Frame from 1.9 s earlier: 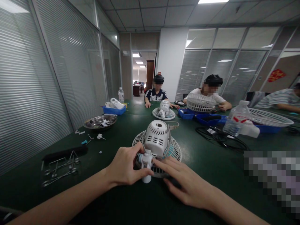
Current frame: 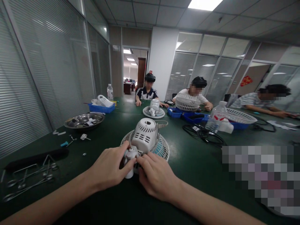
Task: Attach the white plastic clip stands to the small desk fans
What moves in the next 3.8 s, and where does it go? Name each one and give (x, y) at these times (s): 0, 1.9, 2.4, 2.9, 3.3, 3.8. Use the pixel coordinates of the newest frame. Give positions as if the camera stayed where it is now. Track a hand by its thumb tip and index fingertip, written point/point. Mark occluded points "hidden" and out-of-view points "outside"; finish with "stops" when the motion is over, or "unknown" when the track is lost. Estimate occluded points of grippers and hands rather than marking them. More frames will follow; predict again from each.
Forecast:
clear water bottle with red label: (216, 117) hidden (179, 74) (123, 80) (122, 101) (122, 101)
left hand: (135, 158)/(131, 151) (127, 146)/(130, 139) (133, 89)/(129, 80) unknown

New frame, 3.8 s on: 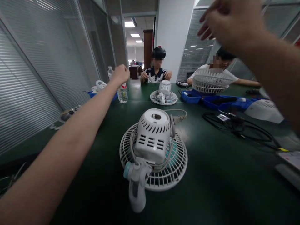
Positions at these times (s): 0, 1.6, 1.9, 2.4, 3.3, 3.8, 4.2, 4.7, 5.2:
white desk fan with teal knob: (153, 144) hidden (185, 123) (195, 115) (172, 92) (172, 95) stops
white desk fan: (164, 93) (164, 92) (156, 96) (146, 99) (140, 99) (139, 98) (143, 100) (142, 100) (142, 105)
left hand: (123, 70)/(122, 71) (160, 95)/(156, 94) (151, 99)/(146, 96) (143, 101)/(135, 102) (142, 103)/(142, 110) (136, 103)/(139, 110) (132, 103)/(139, 111) (134, 108)/(136, 108) (136, 123)/(139, 126)

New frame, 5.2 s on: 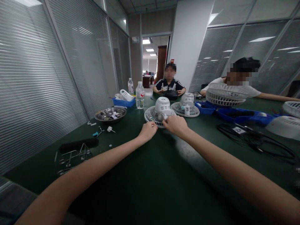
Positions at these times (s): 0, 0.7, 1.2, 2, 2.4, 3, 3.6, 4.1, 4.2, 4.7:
white desk fan: (161, 112) (164, 129) stops
white plastic stand bracket: hidden hidden (202, 147) (189, 153) (190, 157) (184, 159) (185, 154) (182, 158) (181, 159) (179, 157)
left hand: (156, 126)/(158, 129) (163, 159)/(163, 161) (163, 160)/(164, 160) (169, 170)/(171, 166) (169, 168)/(172, 166) (170, 168)/(172, 165) (173, 163)/(170, 159) (176, 166)/(173, 158) (176, 165)/(173, 160) (174, 167)/(174, 158)
right hand: (163, 119)/(168, 124) (195, 144)/(199, 150) (193, 144)/(201, 145) (188, 145)/(191, 149) (188, 146)/(193, 152) (180, 150)/(183, 158) (181, 161)/(180, 146) (178, 166)/(180, 152) (177, 165)/(179, 151) (176, 165)/(179, 150)

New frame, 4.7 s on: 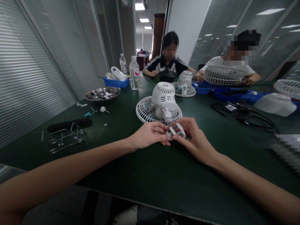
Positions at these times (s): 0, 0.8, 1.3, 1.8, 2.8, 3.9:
left hand: (172, 139)/(171, 132) (170, 136)/(175, 133) (173, 134)/(175, 133) (171, 132)/(173, 134) (172, 131)/(175, 134) (172, 131)/(175, 137)

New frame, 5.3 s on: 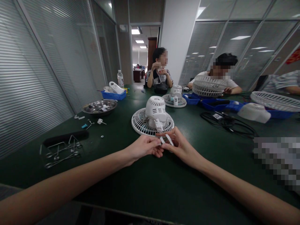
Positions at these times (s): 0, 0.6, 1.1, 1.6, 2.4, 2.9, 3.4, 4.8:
white plastic stand bracket: (167, 141) (167, 140) (175, 134) (179, 135) (178, 141) (183, 147) (183, 147) (180, 143)
bolt with white knob: hidden (159, 144) (157, 141) (154, 142) (152, 148) (151, 150) hidden (153, 148)
left hand: (165, 142)/(164, 149) (165, 141)/(165, 147) (163, 143)/(162, 140) (157, 147)/(158, 143) (150, 148)/(157, 148) (149, 149)/(156, 148) (150, 152)/(160, 148) (152, 137)/(154, 127)
right hand: (164, 145)/(164, 137) (163, 145)/(165, 137) (171, 133)/(174, 129) (171, 139)/(176, 134) (173, 145)/(174, 143) unknown

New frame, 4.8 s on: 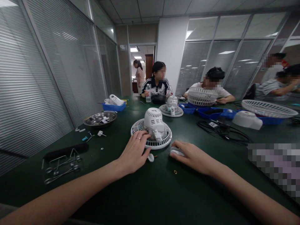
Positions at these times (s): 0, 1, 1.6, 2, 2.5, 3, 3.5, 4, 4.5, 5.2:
left hand: (150, 148)/(152, 137) (153, 151)/(157, 144) (158, 158)/(160, 149) (159, 162)/(161, 151) (160, 165)/(163, 153) stops
right hand: (173, 155)/(172, 151) (172, 150)/(172, 144) (172, 150)/(170, 142) (172, 150)/(171, 141) (173, 146)/(168, 140) (171, 149)/(168, 136) (171, 151)/(167, 136) stops

